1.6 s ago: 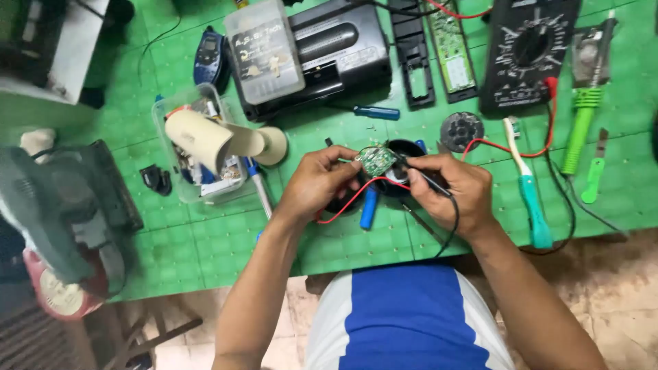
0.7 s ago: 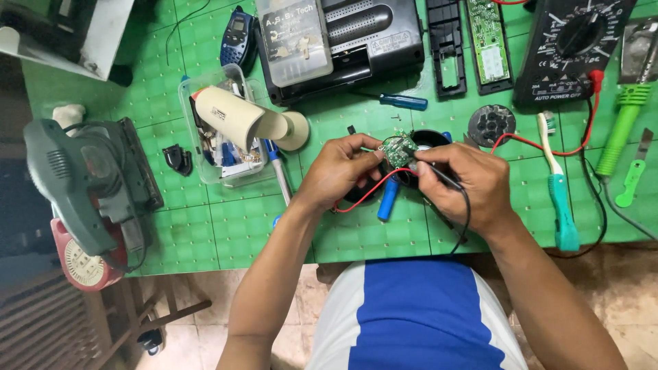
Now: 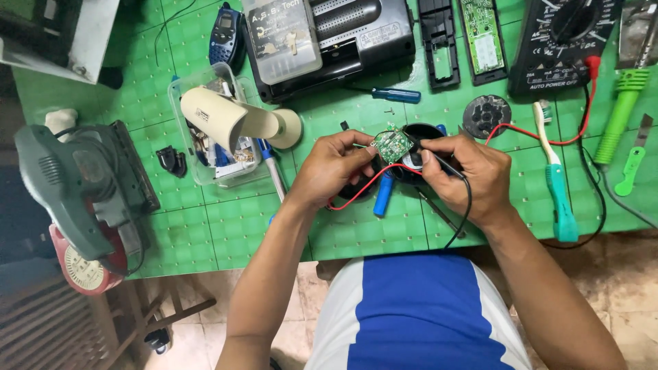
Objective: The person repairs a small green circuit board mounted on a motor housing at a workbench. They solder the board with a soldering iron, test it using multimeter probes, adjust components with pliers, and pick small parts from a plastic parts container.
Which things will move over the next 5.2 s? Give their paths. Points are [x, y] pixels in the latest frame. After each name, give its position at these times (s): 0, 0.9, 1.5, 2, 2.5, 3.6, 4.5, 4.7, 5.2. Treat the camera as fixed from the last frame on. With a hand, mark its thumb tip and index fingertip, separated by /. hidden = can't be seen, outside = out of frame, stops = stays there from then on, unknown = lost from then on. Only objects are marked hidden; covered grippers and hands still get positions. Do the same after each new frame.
black multimeter probe: [442, 163] [510, 175] [473, 237] [534, 208] [539, 131] outside outside stops
red multimeter probe: [362, 147] [347, 159] [428, 251] [509, 220] [523, 108] [429, 28] [443, 31] stops
black digital multimeter: [569, 25] [569, 25] [569, 25] [569, 25] [569, 25] [569, 25] [584, 0] stops
left hand: [374, 152]/[380, 144] [359, 158]/[353, 139] [447, 257]/[444, 248] [443, 251]/[435, 247] [380, 253]/[380, 255] [383, 245]/[382, 243] [389, 242]/[388, 241] stops
right hand: [426, 149]/[425, 145] [500, 169]/[496, 160] [442, 268]/[454, 244] [508, 226]/[511, 211] [524, 118]/[530, 103] [456, 13]/[454, 19] [572, 25]/[591, 18] stops

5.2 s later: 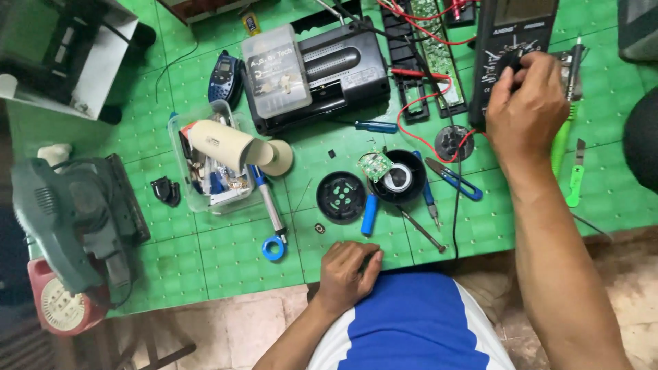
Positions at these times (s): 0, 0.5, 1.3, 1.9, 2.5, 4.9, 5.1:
black digital multimeter: [513, 53] [506, 55] [502, 49] [501, 48] [502, 45] [501, 73] [501, 73]
green-handled soldering iron: [566, 113] [566, 113] [566, 113] [566, 113] [566, 113] hidden [582, 187]
left hand: [380, 253]/[377, 252] [382, 252]/[378, 252] [470, 77]/[463, 18] [462, 57]/[465, 2] [457, 66]/[465, 6] [349, 154]/[351, 147] [362, 155]/[356, 161]

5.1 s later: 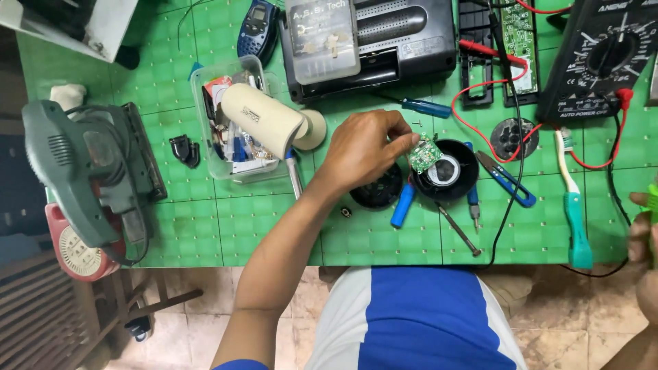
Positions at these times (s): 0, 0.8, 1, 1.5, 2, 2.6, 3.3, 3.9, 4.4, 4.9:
green-handled soldering iron: [652, 201] [615, 203] [609, 202] [608, 202] [598, 213] [479, 242] [461, 242] [460, 243] [504, 243] [557, 236]
short piece of solder wire: hidden hidden hidden [334, 168] [327, 179] [360, 193] [367, 200] [367, 201] [352, 188] [330, 171]
left hand: [416, 138]/[406, 143] [417, 131]/[410, 137] [415, 129]/[412, 136] [334, 195]/[317, 185] [312, 186]/[314, 191] [344, 200]/[345, 199] [348, 208]/[348, 209] [348, 209]/[349, 211] [335, 201]/[334, 204] [320, 185]/[318, 176]
right hand: [650, 222]/[636, 199] [621, 225]/[604, 210] [620, 222]/[599, 216] [615, 225]/[605, 213] [609, 234]/[596, 222] [499, 253]/[498, 238] [480, 250]/[477, 236] [478, 250]/[476, 236] [528, 252]/[528, 234] unknown

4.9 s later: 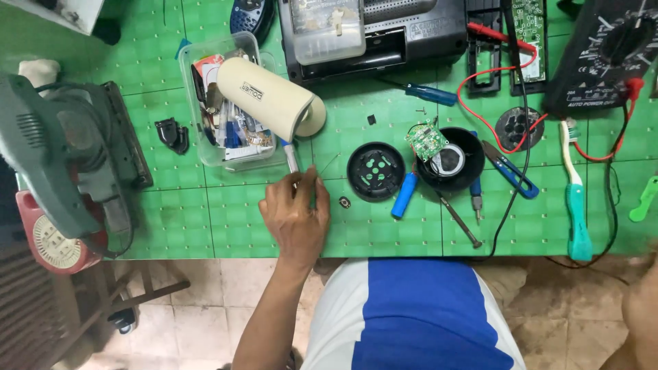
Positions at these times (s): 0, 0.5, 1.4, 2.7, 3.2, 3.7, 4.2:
small green circuit board: [427, 142] [427, 142] [435, 144] [445, 145] stops
green-handled soldering iron: [559, 235] [609, 229] [544, 219] [530, 207] [520, 214] [517, 212] [514, 212]
left hand: [318, 179]/[315, 170] [402, 132]/[398, 136] [420, 129]/[416, 131] stops

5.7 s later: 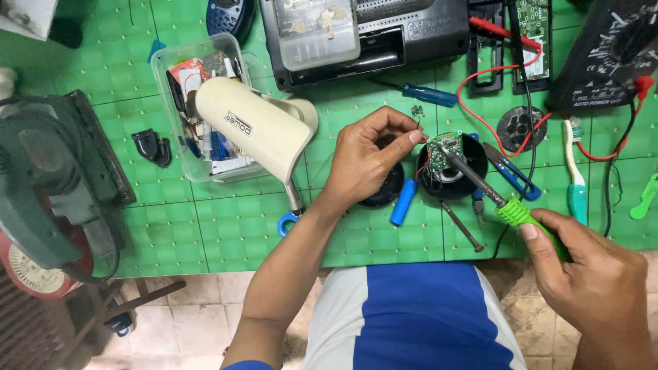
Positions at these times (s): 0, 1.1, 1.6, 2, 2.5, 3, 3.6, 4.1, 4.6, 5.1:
right hand: [532, 225]/[538, 212] [534, 226]/[539, 215] [536, 229]/[524, 228] [530, 225]/[513, 239] [524, 220]/[507, 249] [523, 221]/[505, 251] [525, 220]/[505, 250] [522, 221]/[504, 249] [529, 222]/[511, 237] [523, 229]/[543, 222]

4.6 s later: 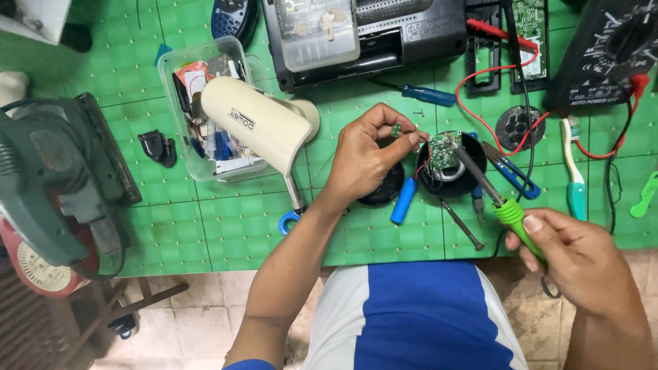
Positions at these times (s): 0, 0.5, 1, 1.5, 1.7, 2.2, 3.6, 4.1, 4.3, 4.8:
right hand: [528, 219]/[511, 234] [522, 226]/[541, 219] [514, 223]/[536, 218] [515, 222]/[534, 219] [517, 224]/[536, 220] [515, 222]/[534, 220] [515, 221]/[535, 223] [526, 221]/[536, 213] [524, 221]/[533, 213] [523, 220]/[531, 214]

